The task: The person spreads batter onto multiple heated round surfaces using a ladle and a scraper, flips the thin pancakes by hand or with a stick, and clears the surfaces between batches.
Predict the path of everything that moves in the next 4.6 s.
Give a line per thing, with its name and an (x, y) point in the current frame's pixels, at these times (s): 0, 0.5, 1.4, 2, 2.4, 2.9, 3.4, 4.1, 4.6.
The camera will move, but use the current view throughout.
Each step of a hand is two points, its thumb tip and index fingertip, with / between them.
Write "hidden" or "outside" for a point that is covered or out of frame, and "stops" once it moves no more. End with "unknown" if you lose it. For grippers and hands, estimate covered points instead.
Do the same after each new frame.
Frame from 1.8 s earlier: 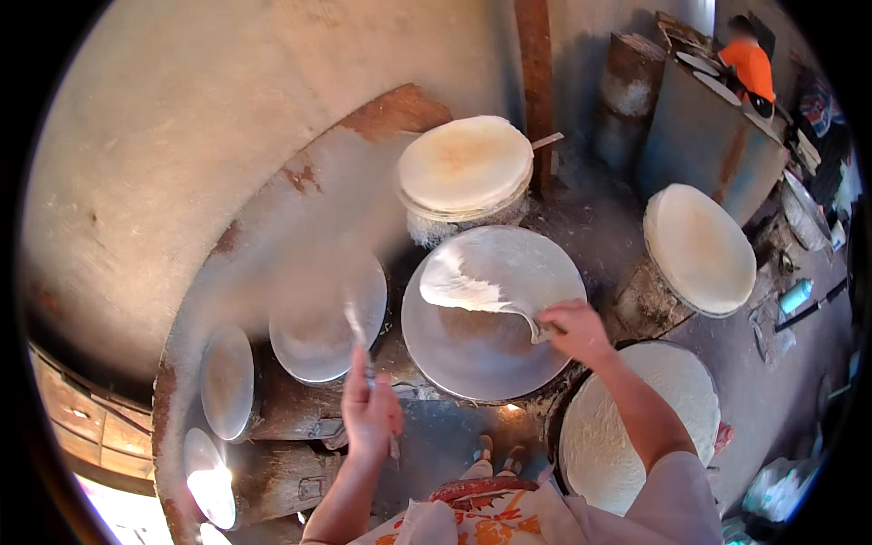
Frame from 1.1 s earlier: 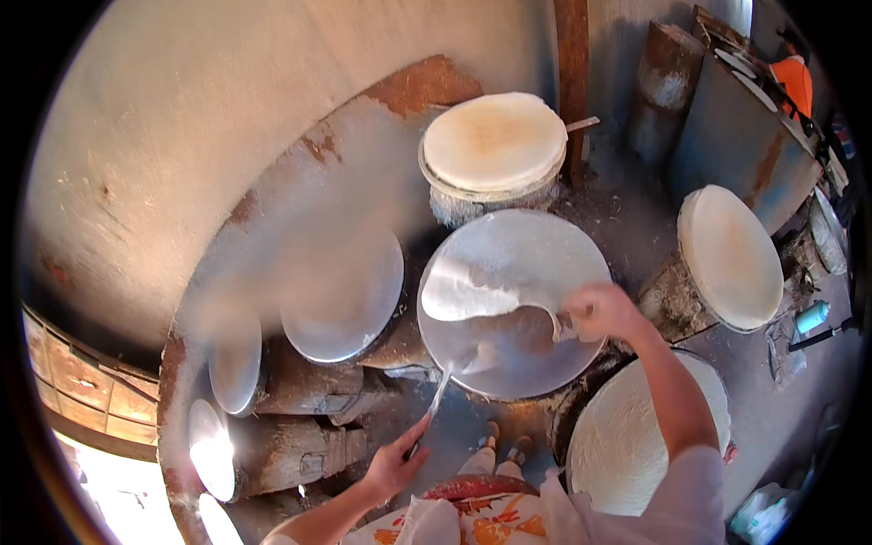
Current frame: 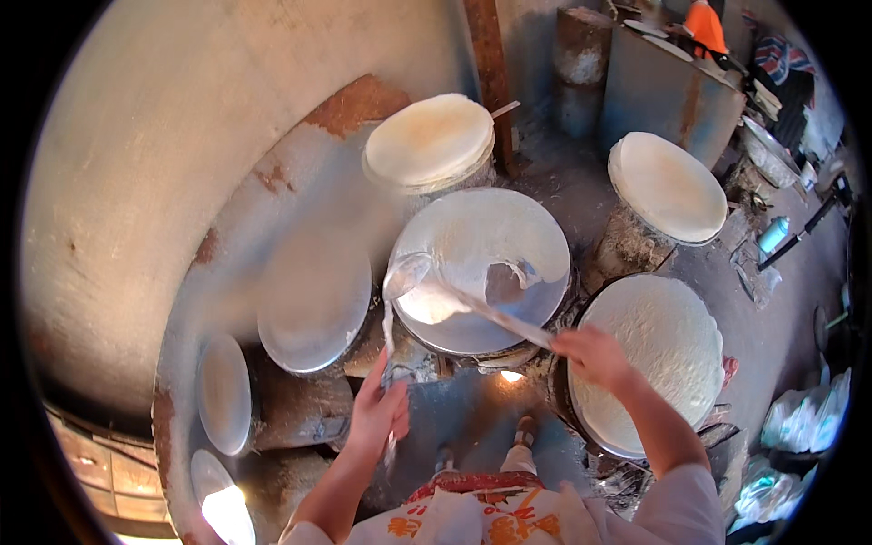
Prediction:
metal ladle: (388, 334) (281, 337) (348, 311) (430, 253) (464, 245) (445, 273) (351, 288) (320, 291) (332, 254)
long wooden batter scraper: (501, 317) (431, 328) (516, 328) (547, 314) (531, 307) (552, 353) (496, 306) (395, 302) (368, 278)
left hand: (402, 386)/(387, 350) (291, 395)/(284, 351) (352, 381)/(343, 331) (429, 315)/(420, 268) (448, 304)/(454, 266) (441, 273)/(444, 280) (333, 305)/(320, 332) (312, 299)/(302, 317) (328, 282)/(331, 264)
right hand: (580, 356)/(561, 348) (422, 362)/(432, 353) (509, 381)/(512, 362) (560, 378)/(559, 358) (541, 365)/(543, 341) (543, 394)/(552, 379) (505, 364)/(509, 350) (393, 361)/(405, 338) (373, 333)/(376, 310)

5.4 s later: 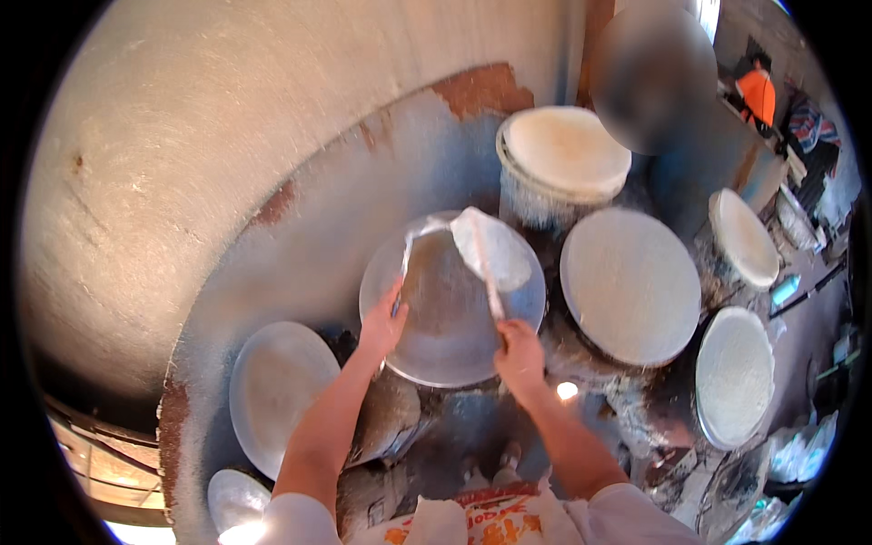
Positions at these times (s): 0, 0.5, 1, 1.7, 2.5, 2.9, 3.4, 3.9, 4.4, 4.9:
metal ladle: (406, 259) (386, 284) (381, 322) (426, 358) (482, 377) (470, 431) (400, 380) (333, 518) (288, 520) (358, 441)
long wooden batter scraper: (489, 279) (466, 274) (438, 278) (449, 250) (422, 305) (465, 324) (485, 296) (389, 379) (501, 366) (539, 299)
left hand: (404, 305)/(399, 275) (399, 338)/(385, 309) (415, 369)/(389, 346) (464, 406)/(432, 385) (517, 429)/(482, 405) (518, 474)/(479, 457) (424, 420)/(410, 393) outside/(331, 521) outside/(293, 518) (414, 499)/(360, 455)
right hand: (514, 342)/(508, 322) (504, 328)/(490, 311) (493, 318)/(475, 308) (501, 271)/(487, 268) (487, 289)/(474, 293) (529, 290)/(511, 295) (553, 298)/(537, 296) (406, 410)/(405, 398) (498, 398)/(495, 388) (556, 339)/(547, 326)

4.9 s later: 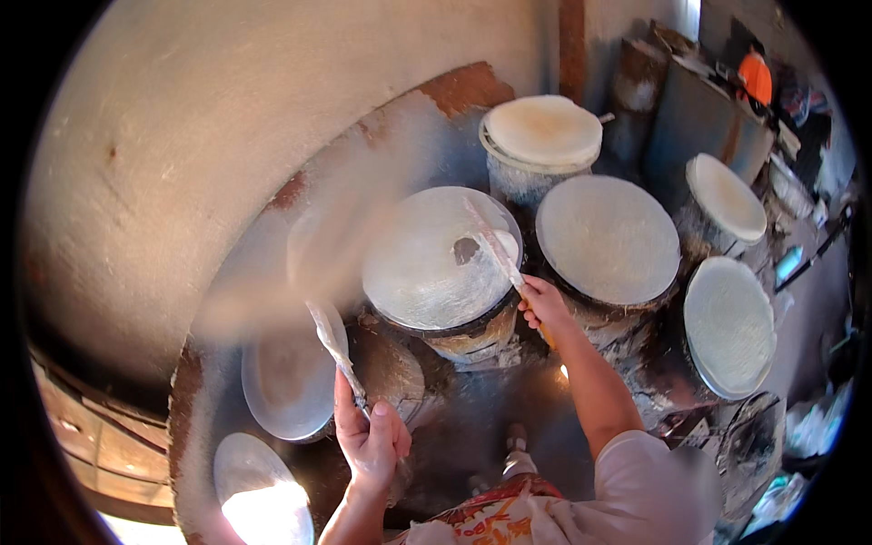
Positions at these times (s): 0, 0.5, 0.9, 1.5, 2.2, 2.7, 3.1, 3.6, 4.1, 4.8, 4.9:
metal ladle: (331, 343) (386, 262) (423, 230) (389, 271) (433, 305) (410, 396) (423, 432) (452, 470) (415, 503) outside outside
long wooden batter scraper: (503, 256) (470, 218) (493, 229) (487, 257) (491, 287) (495, 284) (499, 282) (532, 410) (585, 387) outside outside
left hand: (378, 402)/(334, 362) (429, 333)/(392, 292) (443, 271)/(420, 240) (393, 273)/(397, 279) (428, 318)/(432, 347) (417, 419)/(435, 450) (433, 454)/(453, 485) (462, 490)/(485, 516) (446, 524)/(470, 543) outside outside
right hand: (523, 290)/(515, 281) (497, 253)/(491, 236) (523, 280)/(518, 260) (527, 288)/(517, 274) (515, 319)/(512, 302) (543, 331)/(537, 313) (544, 315)/(535, 303) (584, 396)/(587, 393) (592, 355)/(590, 351) outside outside

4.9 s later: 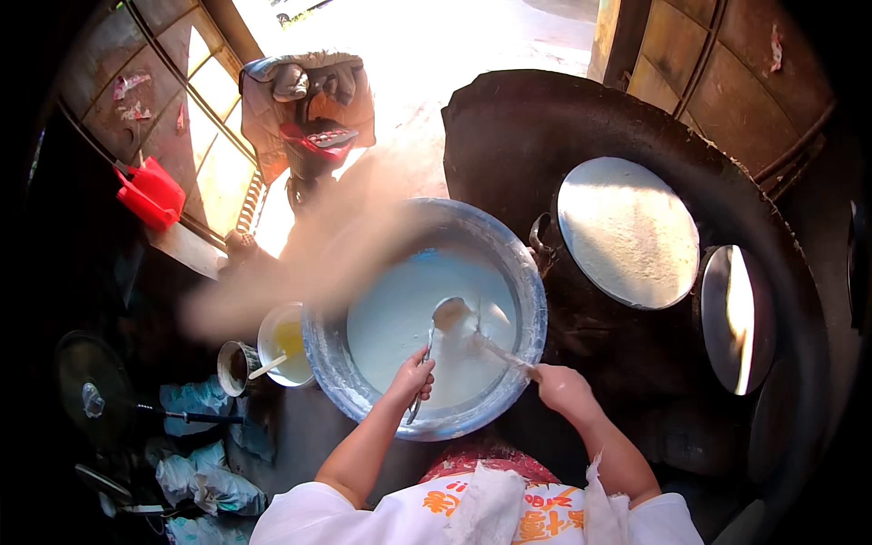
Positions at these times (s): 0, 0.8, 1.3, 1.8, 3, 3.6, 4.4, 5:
metal ladle: (429, 347) (447, 270) (407, 250) (762, 323) (748, 294) (723, 271) (727, 304) (724, 330)
long wooden batter scraper: (504, 354) (508, 325) (500, 279) (752, 355) (758, 348) (751, 339) (771, 325) (750, 297)
left hand: (435, 362)/(428, 344) (433, 292)/(425, 336) (386, 269)/(360, 307) (733, 338)/(717, 360) (737, 310)/(740, 297) (712, 285)/(720, 271) (718, 342)/(716, 313) (716, 376)/(712, 344)
right hand: (541, 377)/(538, 376) (534, 379)/(514, 363) (544, 367)/(518, 355) (723, 408)/(728, 387) (727, 385)/(734, 379) (728, 369)/(735, 363) (757, 363)/(760, 351) (753, 333)/(755, 321)

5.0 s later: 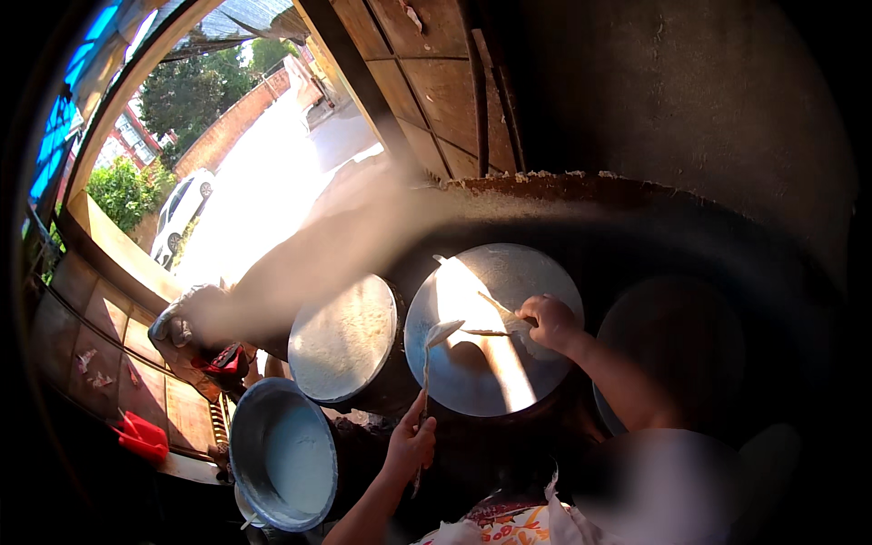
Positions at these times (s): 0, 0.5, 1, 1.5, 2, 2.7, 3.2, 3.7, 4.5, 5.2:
metal ladle: (425, 375) (447, 415) (411, 398) (353, 362) (294, 389) (358, 398) (450, 378) (456, 359) (422, 361) (710, 391)
long wooden batter scraper: (490, 300) (479, 346) (499, 343) (510, 372) (452, 415) (536, 377) (558, 381) (536, 390) (519, 407) (686, 447)
left hand: (435, 422)/(424, 393) (452, 479)/(436, 440) (425, 439)/(410, 411) (342, 409)/(352, 377) (293, 413)/(299, 397) (361, 445)/(364, 402) (423, 419)/(445, 385) (457, 368)/(454, 362) (403, 359)/(385, 381) (692, 391)/(690, 402)
right hand: (536, 323)/(523, 312) (533, 352)/(514, 345) (565, 357)/(544, 344) (544, 455)/(540, 436) (436, 435)/(452, 423) (526, 431)/(535, 416) (556, 444)/(565, 429) (563, 438)/(568, 425) (521, 447)/(529, 430) (644, 478)/(663, 465)

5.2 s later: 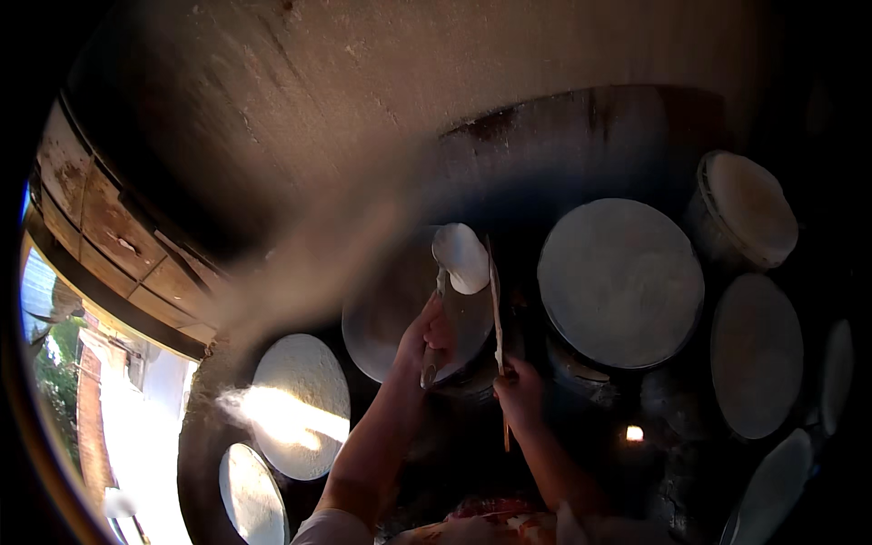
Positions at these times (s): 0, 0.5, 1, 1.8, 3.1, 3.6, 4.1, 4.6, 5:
metal ladle: (441, 286) (409, 266) (365, 290) (345, 346) (430, 382) (359, 392) (290, 421) (260, 461) (269, 455)
long wooden batter scraper: (497, 327) (467, 282) (466, 275) (405, 298) (416, 294) (427, 329) (424, 353) (427, 393) (448, 398)
left hand: (431, 302)/(432, 309) (417, 289)/(412, 270) (375, 321)/(366, 302) (376, 371)/(356, 357) (461, 433)/(436, 408) (393, 424)/(366, 411) (334, 458)/(298, 427) (302, 510)/(269, 473) (316, 507)/(284, 470)
right hand: (498, 377)/(501, 354) (489, 352)/(483, 329) (482, 332)/(475, 314) (457, 305)/(442, 302) (466, 282)/(448, 285) (488, 289)/(465, 292) (501, 390)/(488, 380) (434, 420)/(436, 409) (464, 434)/(465, 419)

